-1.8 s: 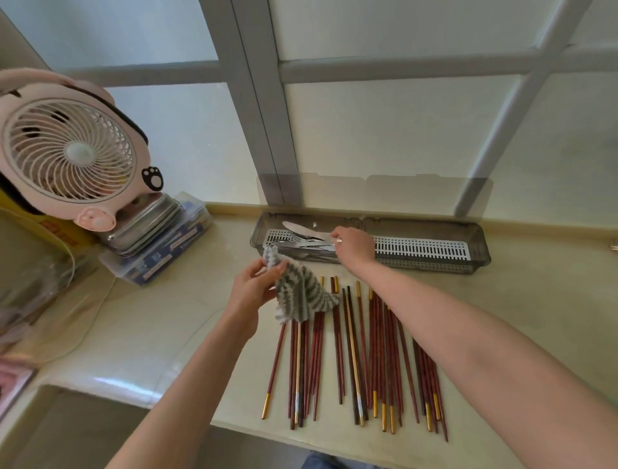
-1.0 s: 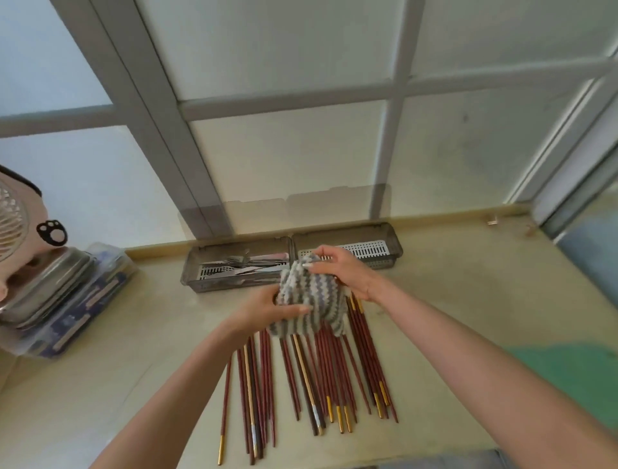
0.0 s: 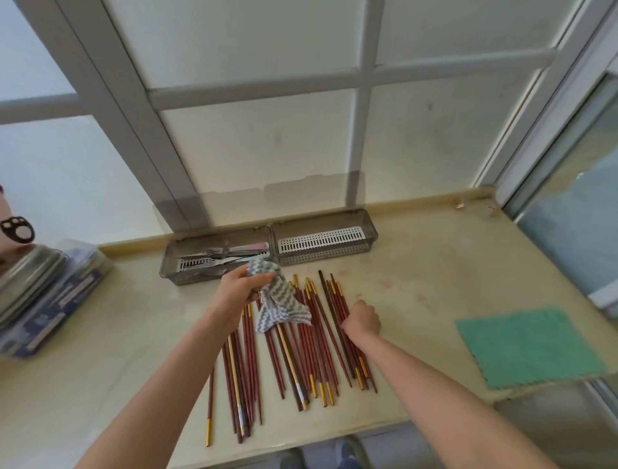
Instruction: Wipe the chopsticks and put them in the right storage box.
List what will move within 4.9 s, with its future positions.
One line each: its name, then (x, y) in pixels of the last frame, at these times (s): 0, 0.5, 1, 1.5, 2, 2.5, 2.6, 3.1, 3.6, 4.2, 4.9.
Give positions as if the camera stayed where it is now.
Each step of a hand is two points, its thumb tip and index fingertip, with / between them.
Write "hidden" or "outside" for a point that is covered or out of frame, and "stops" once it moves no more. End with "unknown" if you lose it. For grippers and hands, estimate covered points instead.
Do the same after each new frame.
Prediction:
grey and white striped cloth: (277, 297) (275, 299) (275, 301) (273, 306) (274, 305) (267, 269) (258, 263) (255, 275) (258, 282) (268, 304) (277, 307)
red gold-tipped chopsticks: hidden (355, 333) (358, 329) (349, 329) (343, 314) (291, 305) (287, 302) (279, 312) (256, 310) (251, 310) (253, 324)
left hand: (275, 278)/(274, 272) (275, 280)/(278, 275) (273, 280)/(278, 277) (275, 286)/(269, 282) (262, 280)/(269, 281) (242, 263)/(259, 249) (246, 262)/(255, 248) (245, 255)/(258, 257) (252, 259)/(250, 266) (262, 271)/(260, 276) (277, 274)/(275, 288)
right hand: (348, 321)/(354, 315) (342, 317)/(347, 323) (354, 310)/(356, 310) (348, 310)/(345, 308) (332, 299)/(335, 300) (270, 279)/(269, 296) (264, 280)/(264, 297) (257, 284)/(256, 303) (276, 243)/(272, 254) (259, 252)/(262, 261) (277, 250)/(278, 249)

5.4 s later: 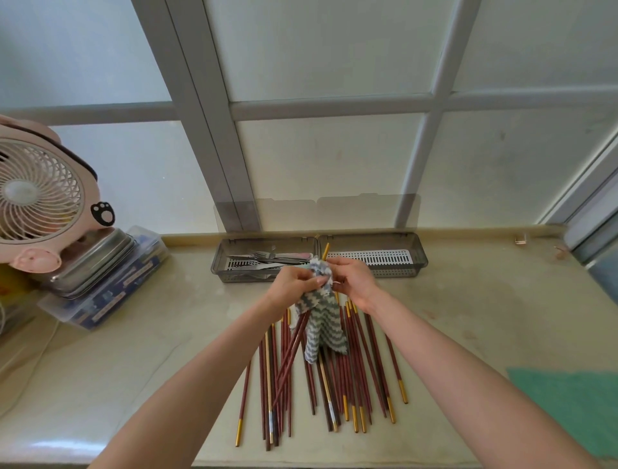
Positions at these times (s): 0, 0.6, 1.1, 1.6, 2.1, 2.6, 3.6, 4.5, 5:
grey and white striped cloth: (322, 314) (320, 319) (305, 291) (301, 266) (316, 270) (299, 281) (304, 290) (321, 304) (323, 311)
red gold-tipped chopsticks: (302, 324) (310, 284) (372, 234) (389, 235) (390, 240) (392, 255) stops
red gold-tipped chopsticks: hidden hidden hidden hidden hidden hidden (360, 355) (320, 299) (317, 301)
left hand: (326, 279)/(323, 289) (328, 288)/(322, 301) (311, 248)/(309, 262) (292, 229)/(296, 238) (301, 229)/(306, 239) (285, 241)/(292, 249) (289, 250)/(296, 257) (310, 257)/(323, 274) (319, 279)/(328, 285)
right hand: (323, 267)/(319, 265) (353, 238)/(349, 241) (410, 237)/(412, 237) (411, 247)/(416, 247) (399, 253)/(392, 247) (353, 319)/(362, 308) (349, 324)/(353, 328) (337, 259)/(341, 254) (331, 261)/(335, 256)

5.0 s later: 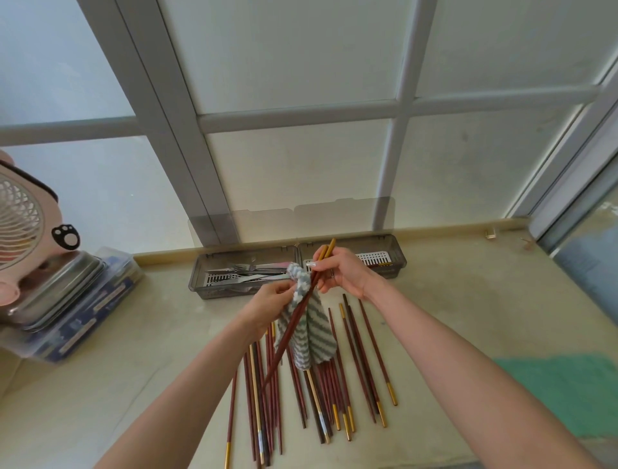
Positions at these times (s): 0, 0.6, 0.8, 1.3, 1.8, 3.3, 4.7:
grey and white striped cloth: (306, 321) (305, 322) (310, 320) (283, 305) (281, 292) stops
red gold-tipped chopsticks: (299, 311) (290, 325) (302, 295) (281, 238) (259, 261) (262, 263) (346, 252)
left hand: (300, 289)/(310, 294) (309, 287)/(313, 298) (304, 290)/(306, 302) (273, 281)/(285, 280) (278, 264)/(276, 271) (284, 275)/(284, 277) (268, 271)/(273, 270)
right hand: (311, 269)/(315, 264) (312, 265)/(310, 263) (336, 242)/(334, 241) (335, 244)/(337, 238) (291, 292)/(289, 288) (287, 288)/(284, 297) (362, 254)/(363, 254)

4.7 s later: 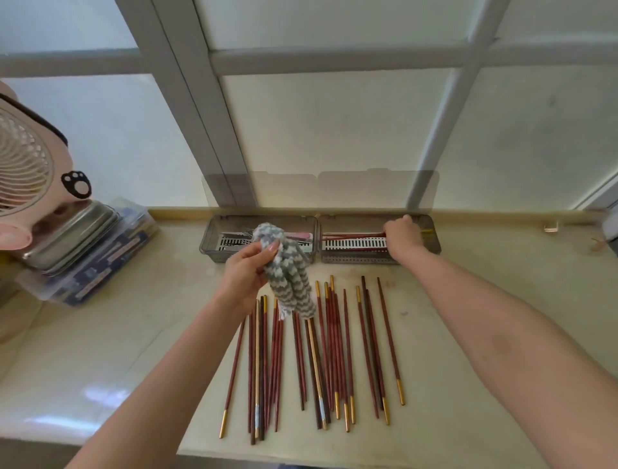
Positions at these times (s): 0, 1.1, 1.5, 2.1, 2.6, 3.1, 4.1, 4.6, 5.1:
grey and white striped cloth: (288, 271) (276, 278) (278, 295) (272, 297) (290, 261) (293, 267) (294, 255) (271, 223) (296, 261)
red gold-tipped chopsticks: (372, 235) (376, 254) stops
red gold-tipped chopsticks: hidden (335, 338) (326, 341) (341, 320) (284, 198) (285, 223) (285, 237) (282, 233) (296, 229)
left hand: (278, 248)/(284, 247) (265, 257)/(272, 258) (257, 259)/(272, 265) (249, 265)/(266, 272) (266, 245)/(287, 242) (286, 242)/(292, 235) (285, 227)/(278, 226) (276, 214)/(273, 215) (308, 262)/(300, 254)
right hand: (390, 236)/(391, 235) (329, 285)/(337, 287) (320, 285)/(331, 278) (335, 268)/(335, 264) (337, 245)/(333, 234) (327, 265)/(329, 264) (311, 284)/(303, 294) (314, 279)/(304, 290) (318, 238)/(315, 249)

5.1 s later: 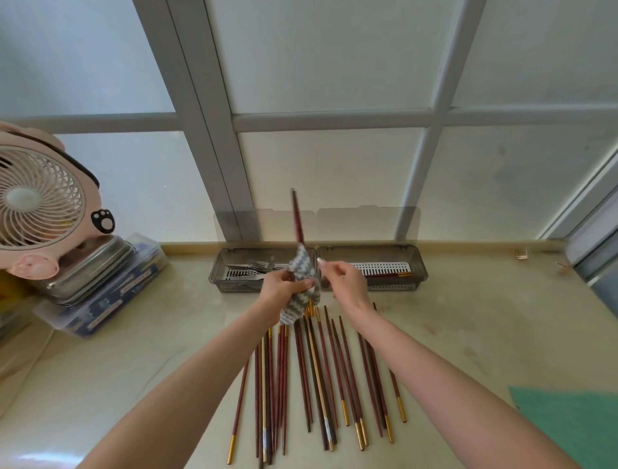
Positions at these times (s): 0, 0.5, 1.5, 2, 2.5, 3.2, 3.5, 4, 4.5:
grey and white striped cloth: (301, 283) (316, 330) (318, 293) (291, 291) (291, 292) (268, 302) (257, 310) (251, 316) (237, 321)
red gold-tipped chopsticks: (302, 253) (333, 264) (355, 216) (354, 272) (370, 277) stops
red gold-tipped chopsticks: hidden hidden hidden hidden hidden hidden (325, 365) (310, 361) (304, 353)
left hand: (313, 283)/(305, 277) (331, 289)/(331, 298) (314, 270)/(315, 274) (286, 270)/(286, 272) (273, 261)/(277, 264) (245, 270)/(252, 273) (235, 279)/(244, 283) (223, 288)/(234, 294) (213, 293)/(228, 299)
right hand: (321, 262)/(318, 272) (336, 255)/(321, 254) (342, 229)/(336, 230) (376, 276)/(369, 272) (355, 281)/(359, 274) (324, 294)/(321, 295) (322, 327)/(326, 323) (299, 321)/(303, 319) (294, 318)/(297, 318)

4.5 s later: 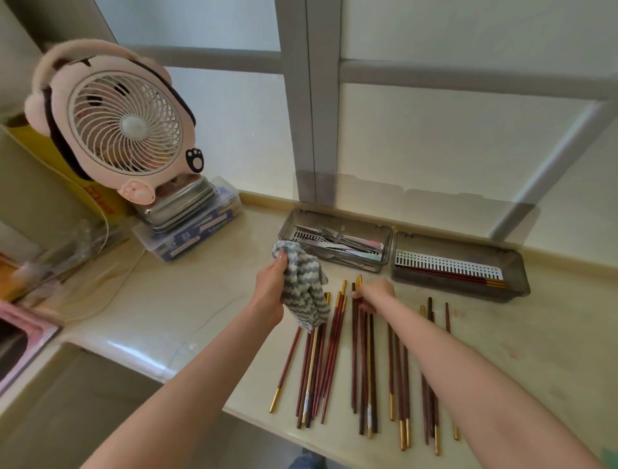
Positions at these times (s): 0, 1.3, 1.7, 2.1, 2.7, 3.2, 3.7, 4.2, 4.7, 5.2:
grey and white striped cloth: (303, 286) (363, 269) (355, 277) (331, 236) (373, 287) (363, 253) (365, 308) (377, 302) (351, 303) (303, 259)
red gold-tipped chopsticks: (359, 334) (350, 232) (351, 244) (355, 256) (357, 233) (354, 217) (428, 234) (453, 244) (454, 275) (456, 275)
left hand: (285, 253)/(298, 262) (364, 260)/(366, 252) (364, 257)/(361, 253) (332, 207)/(324, 207) (374, 255)/(376, 260) (374, 243)/(372, 248) (385, 285)/(382, 283) (387, 272)/(390, 274) (348, 269)/(353, 272) (283, 235)/(294, 238)
right hand: (355, 296)/(359, 297) (375, 275)/(378, 278) (372, 282)/(374, 283) (385, 299)/(387, 297) (380, 274)/(381, 273) (375, 272)/(376, 268) (407, 237)/(391, 239) (453, 245)/(454, 253) (428, 270)/(441, 279) (360, 303)/(350, 302)

